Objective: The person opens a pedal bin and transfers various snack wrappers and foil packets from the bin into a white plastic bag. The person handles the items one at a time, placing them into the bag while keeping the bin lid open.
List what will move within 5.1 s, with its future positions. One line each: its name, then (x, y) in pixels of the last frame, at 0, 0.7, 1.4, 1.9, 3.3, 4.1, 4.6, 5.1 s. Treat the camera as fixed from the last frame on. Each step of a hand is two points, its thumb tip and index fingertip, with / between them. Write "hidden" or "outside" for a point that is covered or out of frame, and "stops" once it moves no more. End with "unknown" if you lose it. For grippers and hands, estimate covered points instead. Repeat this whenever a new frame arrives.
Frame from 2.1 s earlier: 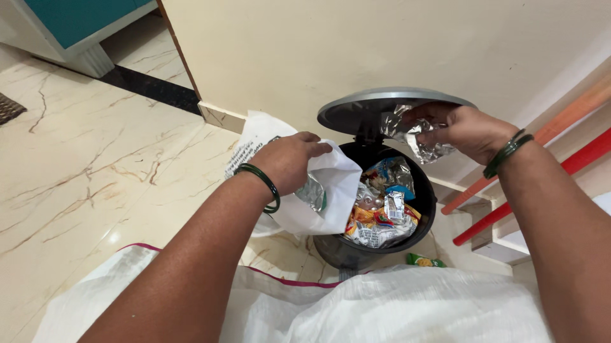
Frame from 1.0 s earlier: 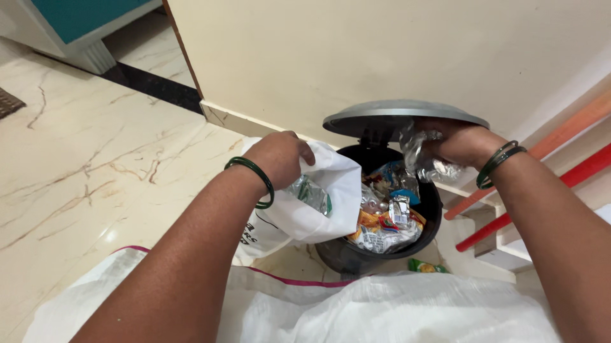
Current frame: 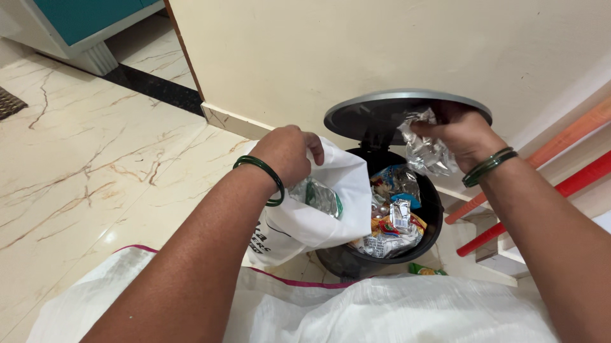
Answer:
white printed bag: (313, 208) (321, 199) (323, 194) (324, 195) (314, 191) (316, 188) (312, 192) (317, 197)
grey pedal bin lid: (407, 114) (407, 109) (404, 116) (404, 117) (404, 124) (405, 131) (400, 130) (397, 134)
crumpled silver foil: (426, 145) (404, 118) (330, 157) (327, 176) hidden hidden hidden hidden
left hand: (298, 166)/(319, 164) (289, 151)/(308, 129) (312, 148)/(326, 112) (306, 145)/(327, 110) (317, 153)/(341, 121) (313, 157)/(346, 126) (299, 152)/(332, 124) (292, 160)/(327, 132)
right hand: (414, 130)/(412, 108) (423, 103)/(420, 95) (344, 177)/(333, 167) (343, 183)/(344, 171) (321, 226)/(312, 220) (315, 211)/(313, 205) (322, 211)/(305, 203) (415, 202)/(414, 205)

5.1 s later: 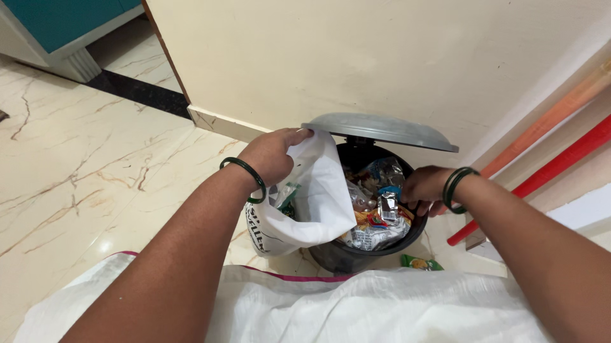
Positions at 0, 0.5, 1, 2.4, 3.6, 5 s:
small silver sachet: (388, 206) (387, 207) (392, 180) (386, 163) hidden hidden
left hand: (277, 162)/(311, 132) (280, 162)/(313, 130) (281, 162)/(312, 129) (287, 160)/(310, 125) (277, 163)/(318, 143) (275, 163)/(306, 121)
right hand: (403, 197)/(403, 200) (387, 205)/(387, 191) (395, 177)/(391, 175) (375, 139)/(372, 149) (363, 216)/(338, 169) (392, 198)/(390, 193)

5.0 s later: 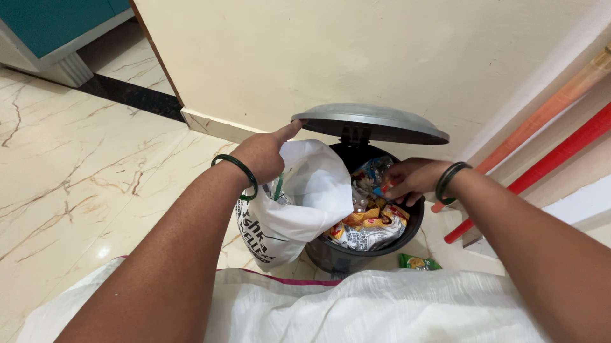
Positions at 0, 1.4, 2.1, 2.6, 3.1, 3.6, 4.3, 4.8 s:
small red and blue wrapper: (381, 190) (341, 153) (313, 170) (295, 202) stops
silver pill blister pack: (359, 202) (359, 202) (359, 202) (359, 202) (359, 202) (359, 202) (373, 183) (382, 181)
left hand: (269, 163)/(300, 121) (289, 154)/(301, 109) (293, 150)/(306, 107) (266, 155)/(305, 108) (257, 155)/(303, 110) (258, 156)/(303, 110) (262, 158)/(306, 114) (265, 158)/(303, 110)
right hand: (387, 196)/(385, 191) (334, 156)/(328, 159) (304, 187)/(306, 154) (376, 157)/(369, 161) (385, 205)/(379, 204) (370, 206)/(365, 195) (381, 176)/(385, 163) (394, 170)/(392, 163)

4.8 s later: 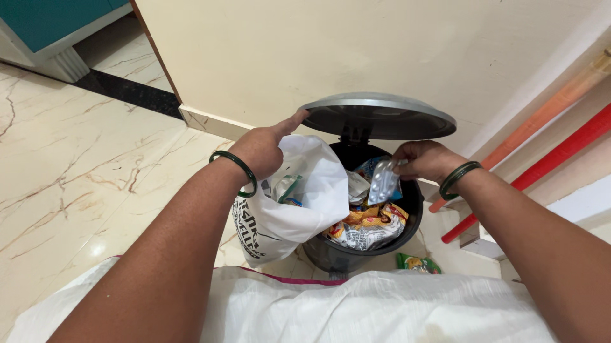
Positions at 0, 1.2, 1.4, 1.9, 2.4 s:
silver pill blister pack: (383, 181) (426, 181) (430, 174) (433, 180) (436, 186)
left hand: (265, 156)/(305, 109) (272, 155)/(301, 101) (273, 154)/(300, 98) stops
right hand: (395, 170)/(393, 164) (412, 166)/(423, 160) (413, 164)/(423, 152) (417, 169)/(422, 164) (431, 173)/(433, 169)

